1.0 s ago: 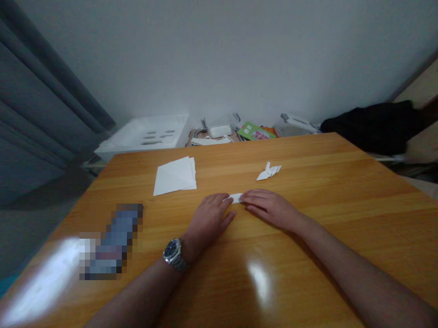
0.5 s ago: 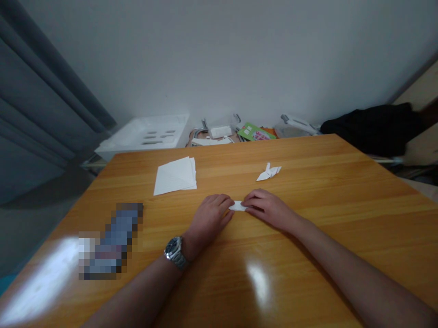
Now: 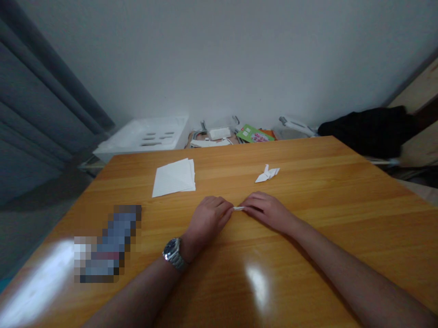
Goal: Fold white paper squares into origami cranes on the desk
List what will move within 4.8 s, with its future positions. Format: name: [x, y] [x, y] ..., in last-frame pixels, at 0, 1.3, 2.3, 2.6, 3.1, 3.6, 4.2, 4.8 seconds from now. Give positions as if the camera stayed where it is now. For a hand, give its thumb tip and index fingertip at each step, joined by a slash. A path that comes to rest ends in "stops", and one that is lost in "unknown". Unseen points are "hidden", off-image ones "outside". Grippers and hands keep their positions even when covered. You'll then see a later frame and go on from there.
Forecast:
left hand: [232, 210]/[232, 212] [236, 216]/[230, 212] [231, 211]/[232, 203] [232, 210]/[233, 203] [232, 211]/[231, 209] [233, 213]/[234, 207] [232, 210]/[231, 212] [236, 216]/[236, 213]

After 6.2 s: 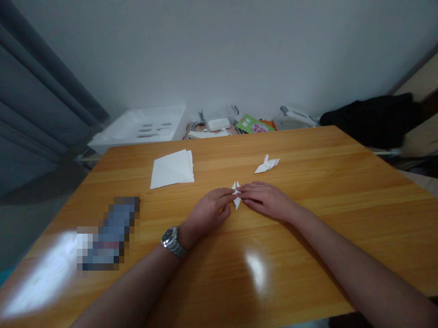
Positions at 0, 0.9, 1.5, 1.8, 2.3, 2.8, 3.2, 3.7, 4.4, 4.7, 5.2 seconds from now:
white paper origami crane: [237, 195] [237, 195] [237, 195] [237, 195] [237, 195] [237, 195] [240, 199] [240, 199] [239, 201] [239, 204] [243, 203]
left hand: [228, 205]/[242, 196] [236, 211]/[242, 200] [236, 212]/[242, 203] [236, 212]/[241, 202] [238, 213]/[241, 203] [238, 212]/[242, 202] [238, 209]/[242, 205] [231, 201]/[233, 193] [231, 198]/[232, 196] [232, 197]/[231, 198] [233, 195]/[233, 195]
right hand: [246, 201]/[235, 198] [244, 203]/[234, 195] [246, 203]/[235, 196] [247, 202]/[236, 196] [248, 203]/[236, 197] [248, 202]/[236, 197] [243, 199]/[242, 200] [243, 200]/[240, 190] [242, 201]/[238, 196] [241, 205]/[238, 199] [239, 203]/[239, 203]

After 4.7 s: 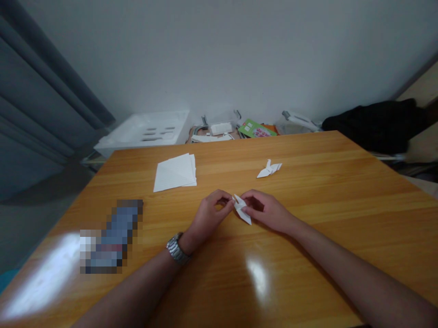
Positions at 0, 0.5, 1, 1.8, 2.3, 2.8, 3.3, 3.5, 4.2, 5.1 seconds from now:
white paper origami crane: [242, 209] [246, 207] [246, 208] [243, 201] [241, 206] [249, 214] [249, 211] [249, 211] [249, 204] [249, 204]
left hand: [234, 201]/[233, 202] [236, 200]/[235, 199] [240, 202]/[235, 200] [237, 199]/[234, 197] [236, 200]/[234, 198] [238, 203]/[237, 199] [240, 205]/[235, 201] stops

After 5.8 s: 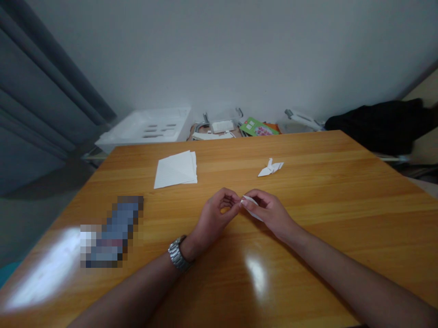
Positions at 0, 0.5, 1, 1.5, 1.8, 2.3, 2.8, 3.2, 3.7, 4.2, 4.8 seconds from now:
white paper origami crane: [249, 203] [249, 202] [246, 204] [244, 201] [239, 198] [239, 197] [240, 196] [242, 194] [239, 195] [239, 193] [240, 199]
left hand: [242, 205]/[237, 202] [243, 205]/[238, 203] [239, 199]/[232, 197] [237, 198]/[234, 200] [232, 193]/[232, 198] [233, 195]/[232, 199] [232, 195]/[230, 202] [230, 192]/[229, 200] [234, 195]/[231, 198] [232, 194]/[229, 198] [228, 192]/[233, 187]
right hand: [243, 202]/[243, 204] [243, 201]/[244, 205] [242, 202]/[240, 199] [242, 202]/[241, 200] [242, 203]/[241, 197] [244, 200]/[243, 199] [245, 199]/[243, 198] [247, 196]/[244, 194] [245, 198]/[245, 190] [244, 199]/[246, 200] [246, 197]/[245, 201]

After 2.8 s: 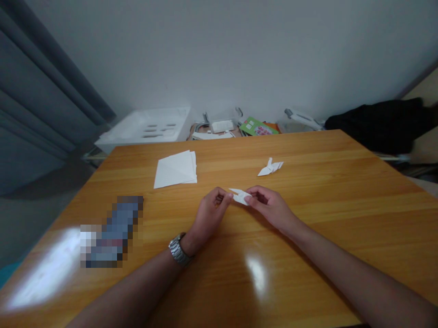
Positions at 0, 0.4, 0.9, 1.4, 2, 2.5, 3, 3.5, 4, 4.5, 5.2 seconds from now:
left hand: [232, 194]/[230, 202] [230, 191]/[229, 199] [234, 195]/[231, 197] [232, 194]/[229, 197] [228, 191]/[233, 187] [236, 198]/[234, 198] [236, 198]/[234, 200] [234, 197]/[233, 202] [232, 195]/[231, 203] stops

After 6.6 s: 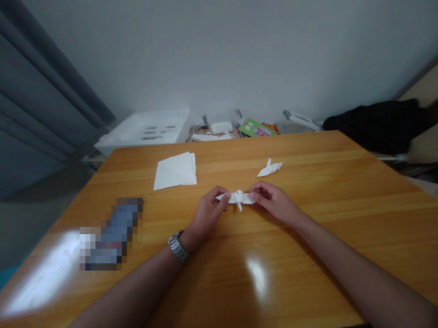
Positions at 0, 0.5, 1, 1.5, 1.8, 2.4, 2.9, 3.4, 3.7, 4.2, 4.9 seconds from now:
white paper origami crane: [238, 199] [241, 205] [243, 205] [252, 181] [252, 181] [260, 175] stops
left hand: [231, 194]/[230, 198] [234, 199]/[232, 199] [228, 192]/[225, 183] [223, 190]/[224, 187] [224, 190]/[225, 187] [224, 191]/[225, 188] [225, 191]/[225, 189] [226, 194]/[228, 194] [225, 198]/[228, 196] [227, 200]/[228, 199] [187, 184]/[189, 180]
right hand: [249, 195]/[249, 195] [248, 204]/[244, 198] [250, 199]/[251, 200] [262, 181]/[261, 181] [261, 179]/[262, 180] [267, 175]/[269, 179] [267, 176]/[270, 177] [259, 186]/[264, 192] [245, 202]/[250, 205] [241, 207]/[246, 209] [241, 207]/[247, 209]

